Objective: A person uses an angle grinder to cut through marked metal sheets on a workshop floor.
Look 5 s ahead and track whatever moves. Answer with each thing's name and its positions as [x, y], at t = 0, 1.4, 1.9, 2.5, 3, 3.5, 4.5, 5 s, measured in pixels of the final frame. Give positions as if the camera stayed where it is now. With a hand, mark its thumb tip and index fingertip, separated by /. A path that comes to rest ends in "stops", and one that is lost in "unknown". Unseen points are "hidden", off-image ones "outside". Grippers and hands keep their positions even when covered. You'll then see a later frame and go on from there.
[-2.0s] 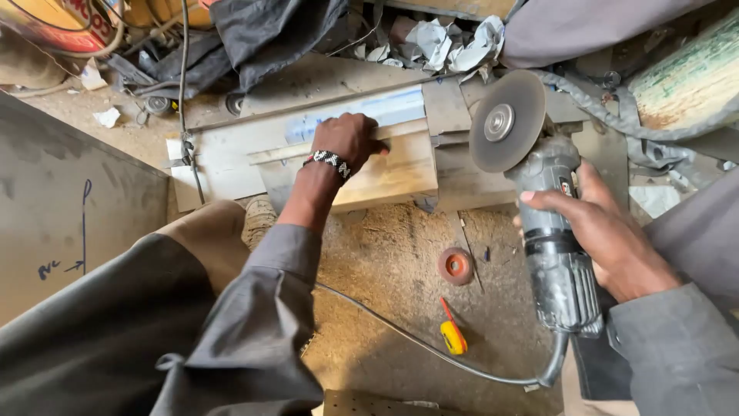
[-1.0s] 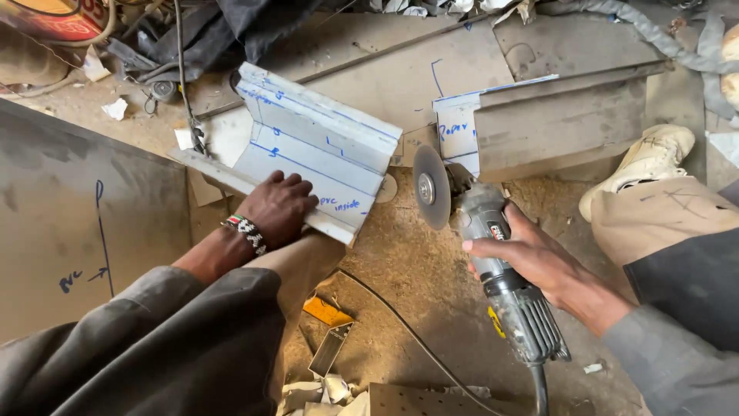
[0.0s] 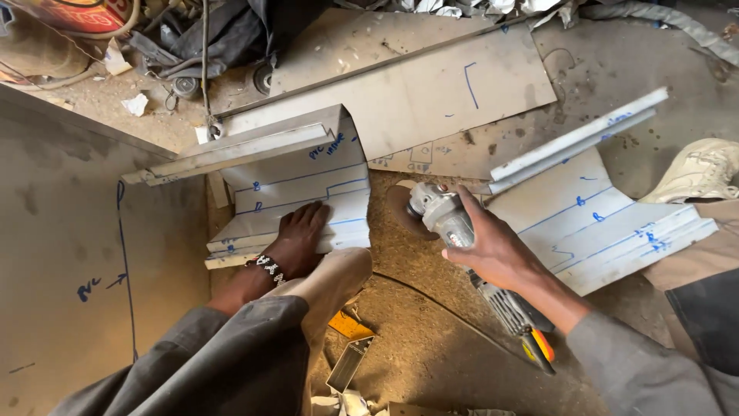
grey angle grinder: [468, 245] [450, 227] [450, 224] [457, 225] [457, 226] [465, 241] [474, 246] [464, 251]
left hand: [323, 256]/[328, 208] [324, 252]/[328, 209] [323, 252]/[328, 210] [321, 254]/[328, 209] [324, 254]/[327, 209] [327, 252]/[327, 211] [324, 251]/[327, 209] [326, 238]/[327, 206]
right hand: [449, 253]/[460, 183] [431, 233]/[429, 172] [427, 236]/[426, 170] [439, 231]/[429, 176] [433, 235]/[425, 178] [445, 258]/[432, 186] [462, 264]/[440, 196] [449, 262]/[436, 189]

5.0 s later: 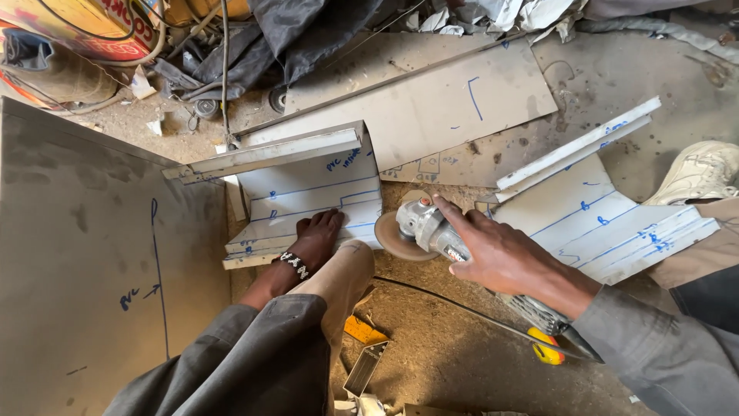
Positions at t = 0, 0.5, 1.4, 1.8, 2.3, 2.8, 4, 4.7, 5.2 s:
grey angle grinder: [473, 257] [482, 259] [467, 248] [472, 250] [475, 249] [487, 257] [474, 267] [453, 251] [462, 255]
bent metal channel marked 'PVC inside': [300, 194] [299, 193] [300, 192] [300, 191] [300, 193] [302, 190] [299, 192] [294, 161] [297, 160]
left hand: [340, 247]/[340, 217] [336, 237]/[339, 213] [340, 233]/[342, 213] [339, 229]/[343, 212] [336, 239]/[342, 212] [328, 231]/[339, 210] [341, 229]/[344, 213] [335, 220]/[337, 198] [329, 215]/[334, 203]
right hand: [460, 267]/[445, 199] [469, 274]/[447, 200] [455, 260]/[432, 190] [453, 264]/[433, 191] [458, 264]/[437, 191] [471, 271]/[449, 197] [458, 285]/[440, 216] [444, 260]/[448, 187] [452, 271]/[463, 204]

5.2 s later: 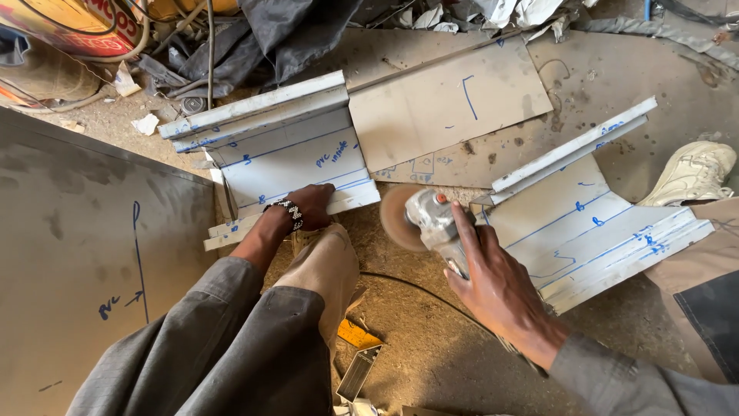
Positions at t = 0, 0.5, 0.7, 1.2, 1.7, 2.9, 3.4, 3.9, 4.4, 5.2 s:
grey angle grinder: [460, 259] [460, 274] [471, 261] [458, 235] [420, 224] [435, 220] [437, 218] [438, 217] [437, 215] [435, 209]
bent metal channel marked 'PVC inside': [289, 159] [288, 160] [282, 155] [282, 180] stops
left hand: [322, 216]/[328, 204] [328, 220]/[329, 199] [319, 221]/[321, 202] [308, 227]/[308, 212] [302, 241]/[302, 225] [306, 241]/[302, 225] [302, 240]/[300, 224] stops
right hand: [449, 275]/[461, 206] [458, 292]/[454, 220] [462, 277]/[474, 203] [445, 243]/[456, 173] [413, 231]/[413, 171] [437, 233]/[401, 188] [437, 226]/[402, 190] [437, 224]/[405, 188] [437, 222]/[402, 186] [437, 221]/[393, 185]

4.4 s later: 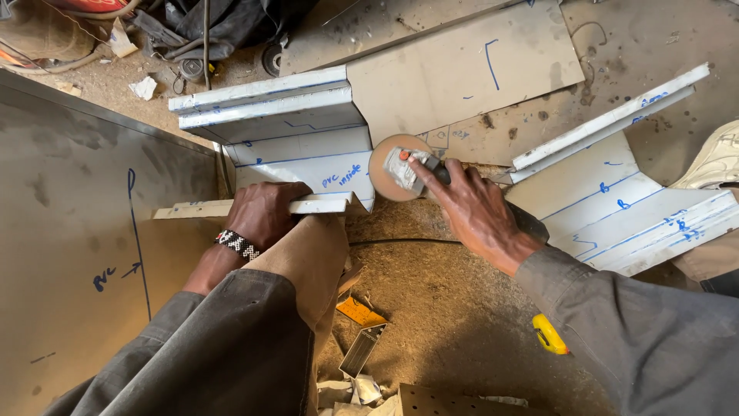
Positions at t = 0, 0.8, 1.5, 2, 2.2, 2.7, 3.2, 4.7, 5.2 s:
grey angle grinder: [453, 192] [451, 185] [458, 203] [427, 194] [424, 196] [427, 200] [448, 200] [413, 169] [417, 182]
bent metal channel marked 'PVC inside': [289, 153] [287, 151] [290, 148] [291, 142] [293, 141] [292, 142] [293, 141] [288, 183] [287, 183]
left hand: [304, 216]/[305, 199] [305, 214]/[303, 198] [309, 209]/[309, 196] [297, 195]/[313, 182] [300, 192]/[314, 180] [300, 192]/[314, 181] [306, 192]/[312, 183] [300, 171]/[273, 166] [299, 167]/[272, 163]
right hand: [452, 200]/[416, 159] [453, 199]/[406, 157] [457, 219]/[443, 153] [420, 202]/[427, 137] [419, 206]/[425, 141] [425, 218]/[422, 149] [446, 210]/[432, 141] [411, 183]/[413, 113] [414, 200]/[413, 133]

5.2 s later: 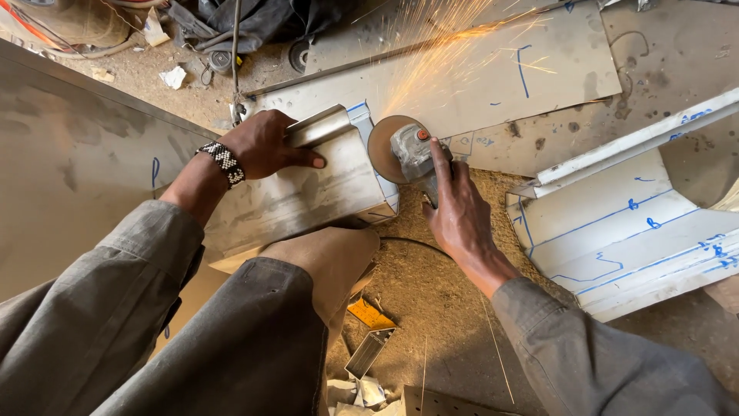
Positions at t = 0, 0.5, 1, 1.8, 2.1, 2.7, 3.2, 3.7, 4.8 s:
grey angle grinder: [436, 190] [446, 200] [471, 207] [480, 213] [478, 210] [480, 215] [471, 179] [489, 172] [474, 168]
left hand: [319, 166]/[293, 160] [319, 166]/[293, 159] [322, 174]/[292, 170] [323, 176]/[295, 173] [321, 177]/[295, 174] [321, 178]/[295, 174] [326, 181]/[305, 182] [331, 229]/[330, 206] [343, 224]/[339, 201]
right hand: [433, 207]/[437, 139] [443, 215]/[444, 149] [472, 220]/[463, 147] [474, 222]/[462, 151] [472, 218]/[462, 147] [477, 223]/[466, 151] [463, 183]/[472, 109] [472, 192]/[471, 109] [470, 177]/[467, 96]

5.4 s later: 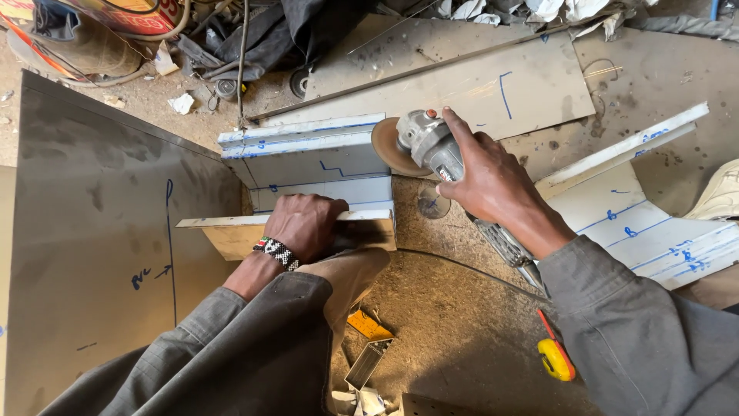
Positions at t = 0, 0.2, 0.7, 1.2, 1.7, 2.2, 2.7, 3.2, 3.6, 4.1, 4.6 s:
grey angle grinder: [460, 179] [465, 170] [465, 177] [461, 199] [493, 219] [526, 239] [480, 251] [485, 268] [471, 257] [447, 236] [480, 239]
bent metal channel marked 'PVC inside': [309, 187] [310, 188] [310, 187] [309, 186] [317, 191] [326, 144] [307, 145] [309, 142] [302, 140] [303, 142] [309, 137]
left hand: [336, 229]/[340, 216] [338, 229]/[339, 218] [337, 227]/[339, 219] [335, 229]/[340, 216] [336, 231]/[338, 217] [349, 211]/[354, 198] [340, 200]/[347, 190] [337, 195]/[346, 186] [350, 195]/[351, 183] [356, 198]/[351, 184] [339, 176]/[345, 169]
right hand: [456, 191]/[452, 116] [457, 183]/[455, 106] [462, 191]/[447, 117] [451, 200]/[460, 131] [478, 221]/[498, 150] [509, 244]/[524, 165] [467, 254]/[483, 181] [464, 276]/[489, 214] [448, 256]/[458, 213] [426, 233]/[456, 197] [460, 236]/[482, 200]

